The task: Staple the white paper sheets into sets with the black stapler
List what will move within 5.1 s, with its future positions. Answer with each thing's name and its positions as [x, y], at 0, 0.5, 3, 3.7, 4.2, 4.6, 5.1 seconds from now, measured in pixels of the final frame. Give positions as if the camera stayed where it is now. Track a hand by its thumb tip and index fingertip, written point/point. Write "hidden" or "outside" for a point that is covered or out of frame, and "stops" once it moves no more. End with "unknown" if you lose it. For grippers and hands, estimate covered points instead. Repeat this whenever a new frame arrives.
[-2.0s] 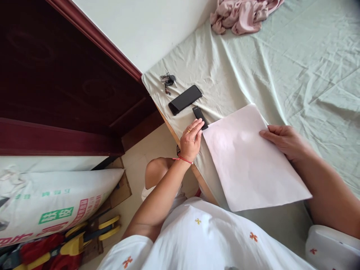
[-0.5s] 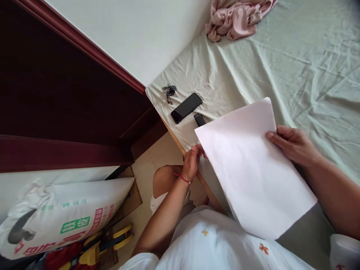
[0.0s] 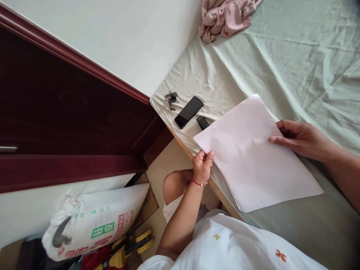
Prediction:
stack of white paper sheets: [254, 156] [258, 156] [260, 159] [259, 158] [258, 159] [256, 159] [262, 164]
left hand: [214, 151]/[212, 158] [212, 152]/[210, 159] [207, 150]/[208, 152] [205, 150]/[208, 151] [204, 150]/[207, 151] [208, 150]/[211, 152] [207, 150]/[208, 147]
right hand: [268, 142]/[272, 139] [266, 134]/[271, 135] [269, 131]/[274, 135] [272, 131]/[272, 133] [270, 132]/[270, 135] [265, 134]/[272, 137] [269, 132]/[271, 135]

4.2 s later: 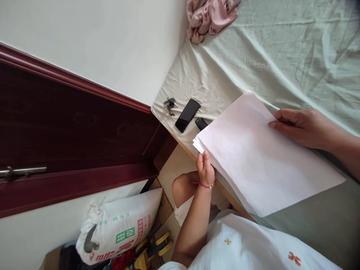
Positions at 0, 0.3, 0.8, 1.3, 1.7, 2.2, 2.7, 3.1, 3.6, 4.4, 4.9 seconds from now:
stack of white paper sheets: [262, 154] [259, 155] [266, 159] [267, 160] [267, 160] [266, 159] [262, 154] [261, 155] stops
right hand: [270, 125]/[272, 127] [265, 127]/[274, 129] [270, 124]/[273, 127] [269, 126]/[276, 128] [269, 127]/[273, 128] [269, 126]/[277, 127] [268, 125]/[275, 126] [268, 126]/[287, 128] [266, 127]/[291, 129] stops

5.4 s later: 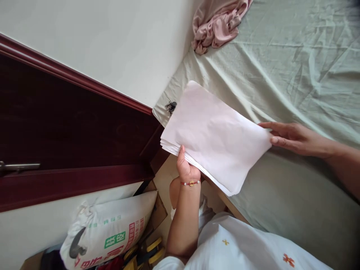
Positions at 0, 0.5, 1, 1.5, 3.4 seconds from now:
stack of white paper sheets: [214, 137] [224, 131] [251, 134] [253, 144] [250, 127]
left hand: [184, 144]/[186, 139] [191, 141]/[190, 134] [201, 160]/[194, 147] [202, 167]/[199, 154] [205, 156]/[201, 152]

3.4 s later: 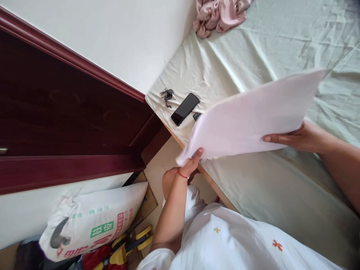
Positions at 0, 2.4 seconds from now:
left hand: [202, 148]/[197, 145] [201, 124]/[201, 135]

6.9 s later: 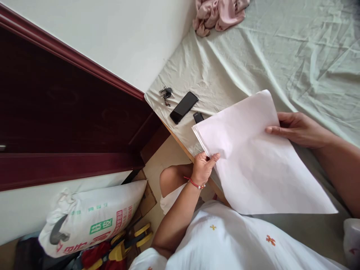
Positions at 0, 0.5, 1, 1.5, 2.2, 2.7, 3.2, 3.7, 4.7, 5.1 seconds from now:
stack of white paper sheets: [259, 156] [248, 148] [249, 148] [250, 148] [253, 148] [251, 146] [255, 147] [252, 147] [249, 149] [249, 152]
left hand: [222, 153]/[219, 155] [206, 147]/[208, 147] [207, 148]/[208, 145] [205, 147]/[207, 145] [207, 147]/[208, 142] [205, 146]/[208, 144] [204, 148]/[207, 145] [211, 148]/[211, 144] [212, 151]/[214, 149] [215, 151]/[215, 148]
right hand: [265, 135]/[260, 129] [262, 131]/[260, 132] [260, 133]/[260, 130] [261, 126]/[261, 128] [260, 126]/[263, 126] [260, 125]/[264, 127] [262, 125]/[265, 126] [261, 125]/[261, 124] [261, 123]/[268, 122] [261, 124]/[269, 125]

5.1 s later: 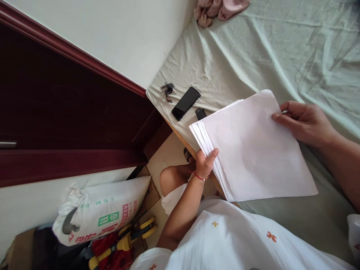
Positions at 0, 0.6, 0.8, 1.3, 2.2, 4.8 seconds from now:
stack of white paper sheets: [253, 149] [252, 150] [252, 152] [250, 150] [217, 132] [257, 131]
left hand: [217, 148]/[217, 145] [218, 148]/[217, 143] [218, 148]/[217, 143] [217, 147]/[217, 143] [191, 136]/[187, 132] [203, 153]/[198, 150]
right hand: [267, 119]/[275, 120] [267, 120]/[273, 123] [266, 122]/[272, 124] [265, 121]/[269, 122] [276, 112]/[277, 125] [275, 141]/[273, 132]

